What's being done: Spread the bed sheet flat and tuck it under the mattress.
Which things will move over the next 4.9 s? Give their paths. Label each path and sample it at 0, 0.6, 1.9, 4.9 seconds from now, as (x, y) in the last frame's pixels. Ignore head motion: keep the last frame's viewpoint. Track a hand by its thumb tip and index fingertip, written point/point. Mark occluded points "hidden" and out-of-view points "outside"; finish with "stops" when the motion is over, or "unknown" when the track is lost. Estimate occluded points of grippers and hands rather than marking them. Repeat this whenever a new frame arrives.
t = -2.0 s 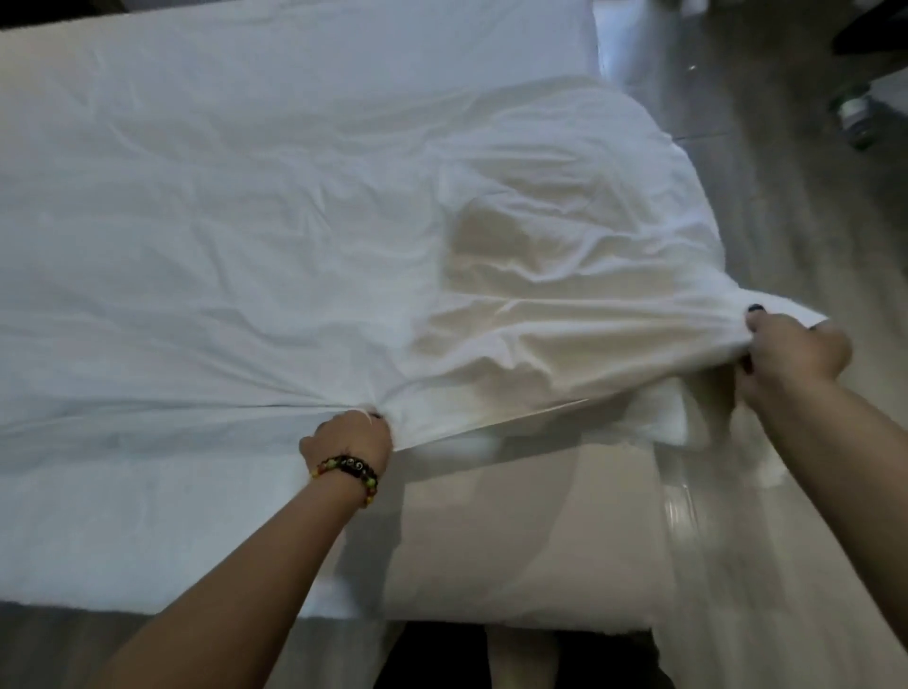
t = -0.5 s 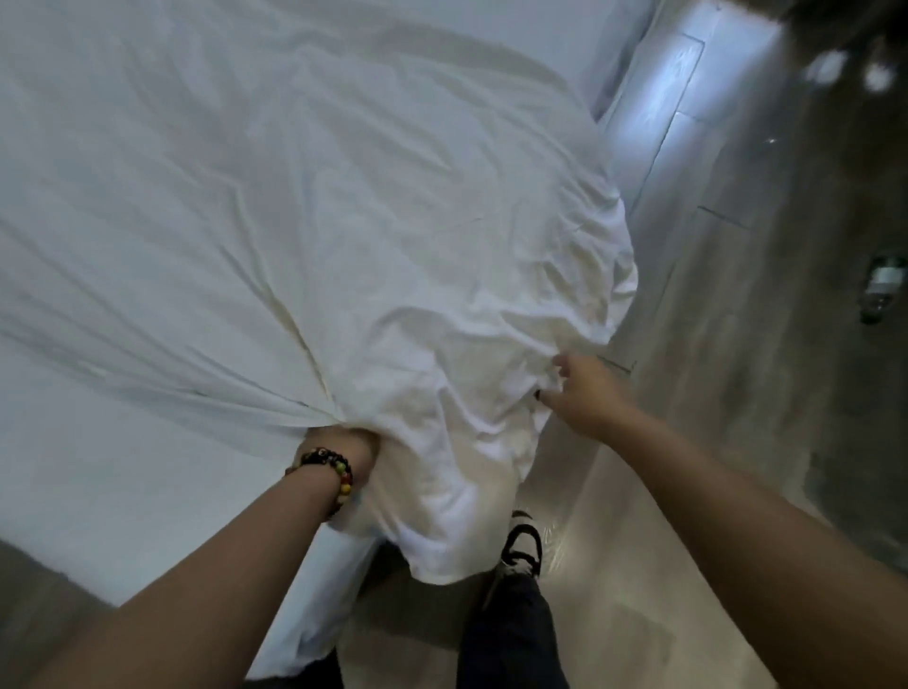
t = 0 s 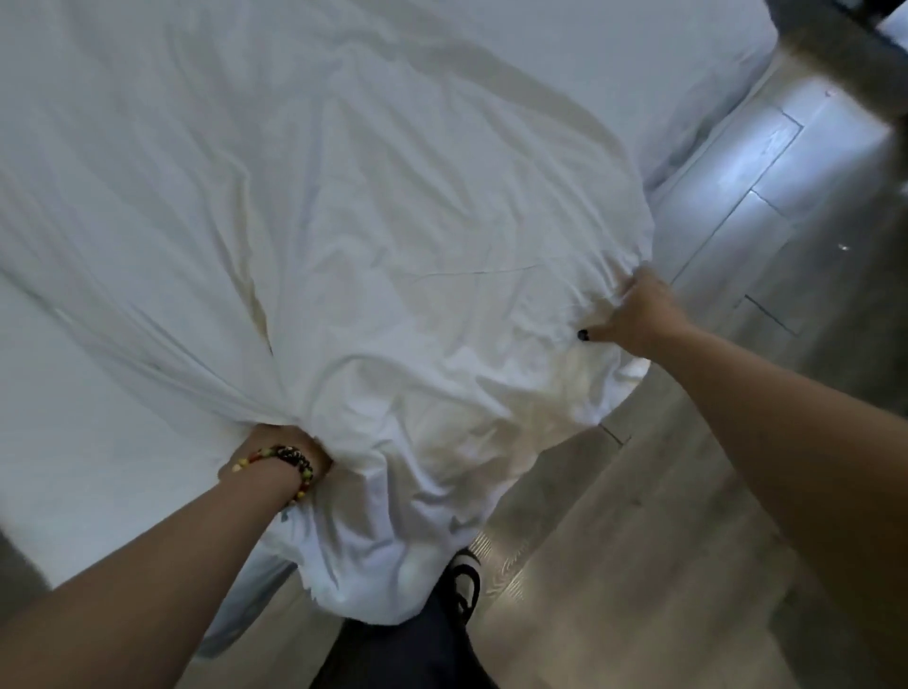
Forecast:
white quilt: (298, 213) (317, 241) (349, 263) (153, 84)
left hand: (335, 434)/(313, 431) (283, 504)/(268, 530) (433, 526)/(395, 535) unknown
right hand: (573, 335)/(634, 276) (655, 302)/(693, 283) (677, 312)/(637, 289) unknown

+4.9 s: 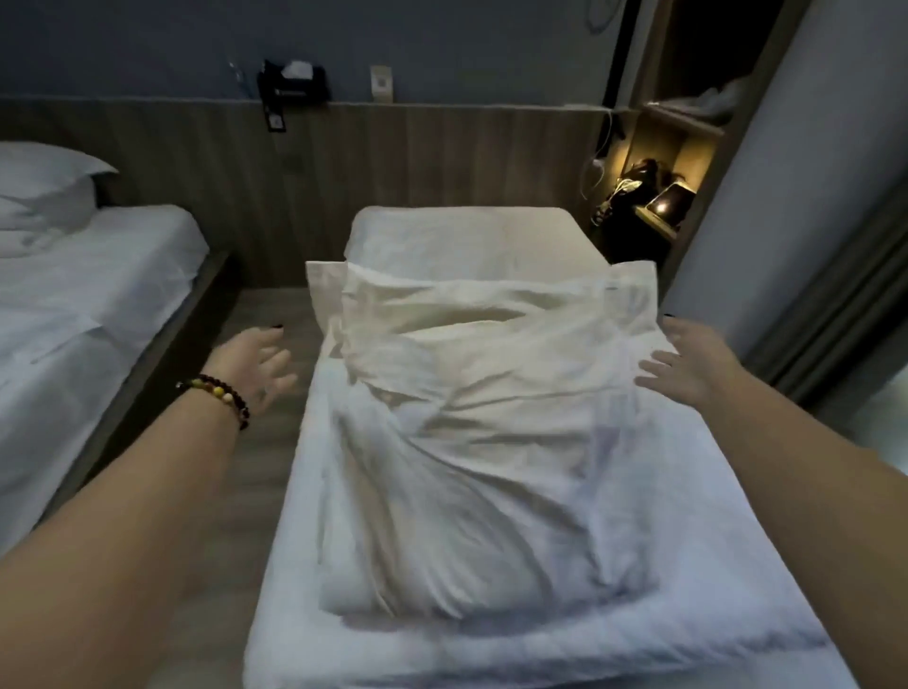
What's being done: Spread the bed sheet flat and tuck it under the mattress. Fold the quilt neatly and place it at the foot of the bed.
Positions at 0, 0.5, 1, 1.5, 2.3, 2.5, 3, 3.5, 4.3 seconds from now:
white quilt: (482, 433) (463, 397) (463, 397) (474, 388) (450, 372) stops
left hand: (287, 339)/(279, 330) (377, 472)/(361, 467) (395, 415)/(356, 414) (448, 403)/(430, 394) (443, 422)/(420, 400) (435, 412)/(416, 386) (340, 372)/(321, 347) (183, 298)/(170, 260) (130, 244)/(133, 209)
right hand: (656, 322)/(656, 335) (588, 435)/(600, 447) (565, 413)/(577, 387) (546, 413)/(534, 397) (494, 422)/(494, 400) (482, 403)/(493, 387) (411, 360)/(432, 334) (282, 312)/(308, 271) (211, 263)/(235, 226)

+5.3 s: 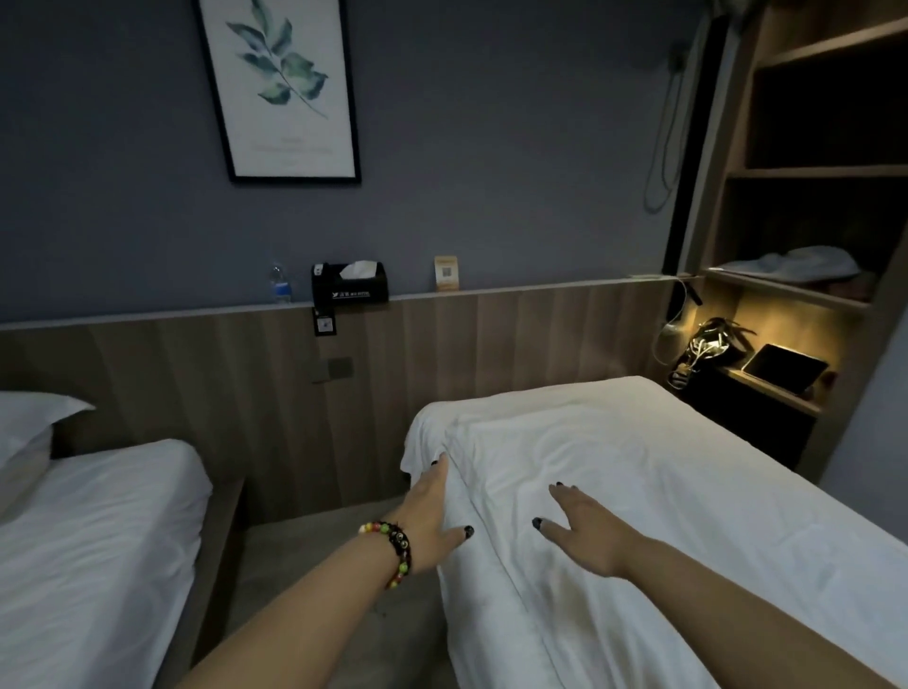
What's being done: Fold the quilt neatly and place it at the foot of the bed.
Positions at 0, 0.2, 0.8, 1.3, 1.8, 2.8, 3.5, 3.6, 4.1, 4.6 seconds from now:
white quilt: (653, 582) (653, 582) (653, 582) (653, 582) (653, 582) (622, 579) (633, 568) (639, 565) (688, 614) (715, 654)
left hand: (474, 526)/(443, 447) (451, 469)/(430, 415) (456, 393)/(441, 368) (474, 389)/(454, 367) (482, 409)/(466, 396) (485, 426)/(480, 422) (517, 420)/(527, 421) (526, 421)/(538, 421) (560, 476)/(596, 450) (649, 538)/(689, 502)
right hand: (526, 513)/(551, 477) (496, 455)/(518, 436) (500, 391)/(517, 381) (506, 372)/(522, 369) (509, 388)/(525, 395) (509, 405)/(524, 411) (548, 390)/(568, 406) (552, 378)/(578, 398) (635, 449)/(658, 463) (727, 480)/(744, 476)

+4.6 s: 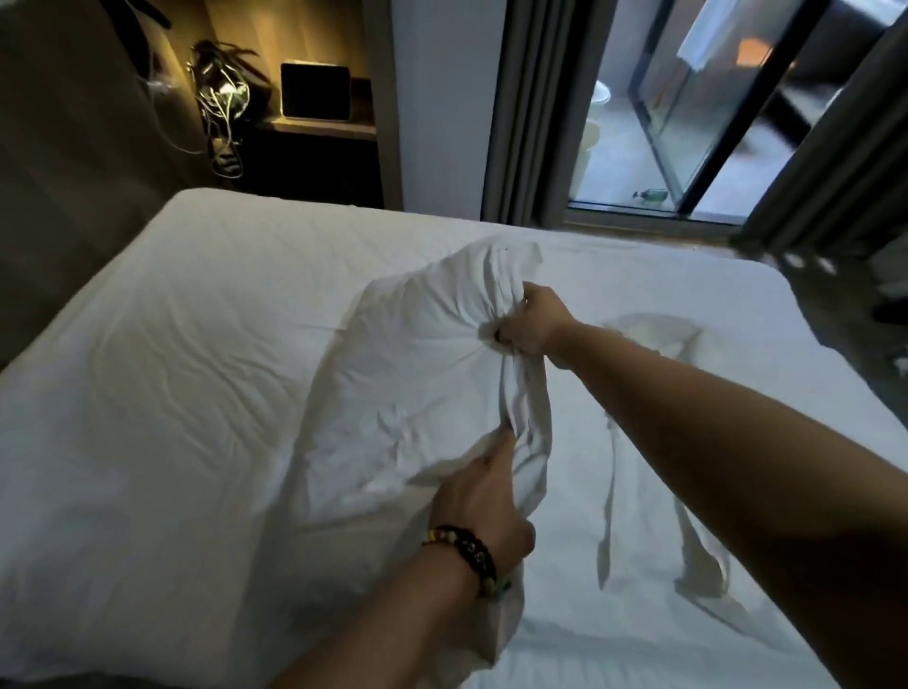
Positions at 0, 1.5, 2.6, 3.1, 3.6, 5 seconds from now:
white quilt: (532, 462) (664, 472) (758, 474) (745, 487) (728, 478) (431, 429)
left hand: (520, 515)/(507, 413) (683, 564)/(683, 581) (898, 539)/(856, 491) (898, 539)/(849, 502) (899, 497)/(841, 478) (274, 535)/(262, 539)
right hand: (498, 333)/(497, 308) (732, 515)/(772, 542) outside outside outside (405, 404)/(407, 350)

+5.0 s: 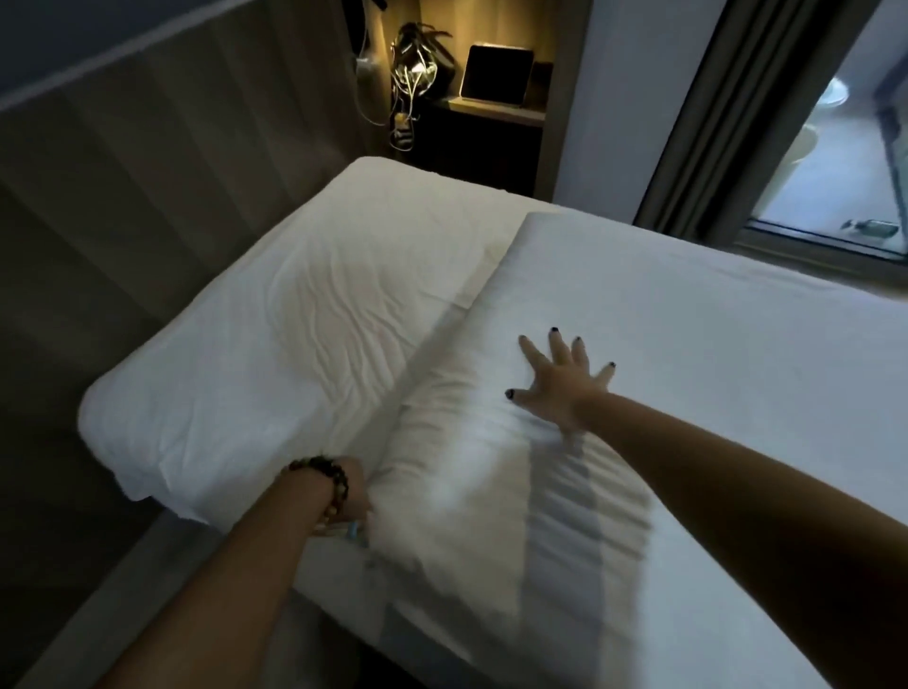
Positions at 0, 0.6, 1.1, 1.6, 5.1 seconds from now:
white quilt: (525, 426) (551, 429) (551, 429) (551, 429) (341, 387)
left hand: (366, 474)/(356, 473) (469, 479)/(441, 417) (522, 444)/(507, 382) (556, 362)/(525, 325) (143, 360)/(176, 417)
right hand: (509, 393)/(524, 341) (574, 420)/(628, 393) (554, 441)/(609, 414) (623, 402)/(670, 398) unknown

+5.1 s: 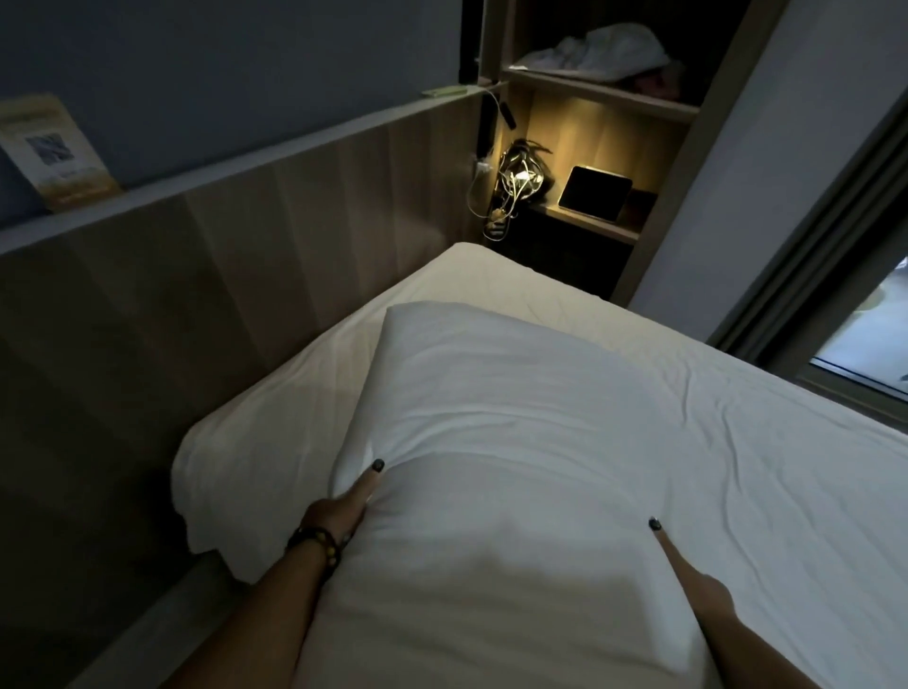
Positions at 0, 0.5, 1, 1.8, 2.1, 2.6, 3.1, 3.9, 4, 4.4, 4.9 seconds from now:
white quilt: (511, 497) (482, 395) (418, 327) (425, 330) (432, 338) (438, 326) (441, 335) (440, 330) (442, 328) (447, 321) (447, 321)
left hand: (384, 458)/(355, 506) (344, 366)/(339, 406) (420, 380)/(413, 397) (337, 328)/(326, 340) (357, 349)/(337, 384) (358, 361)/(345, 383) (348, 353)/(313, 377) (319, 329)/(287, 350) (321, 327)/(290, 315) (345, 305)/(332, 272) (349, 308)/(324, 263)

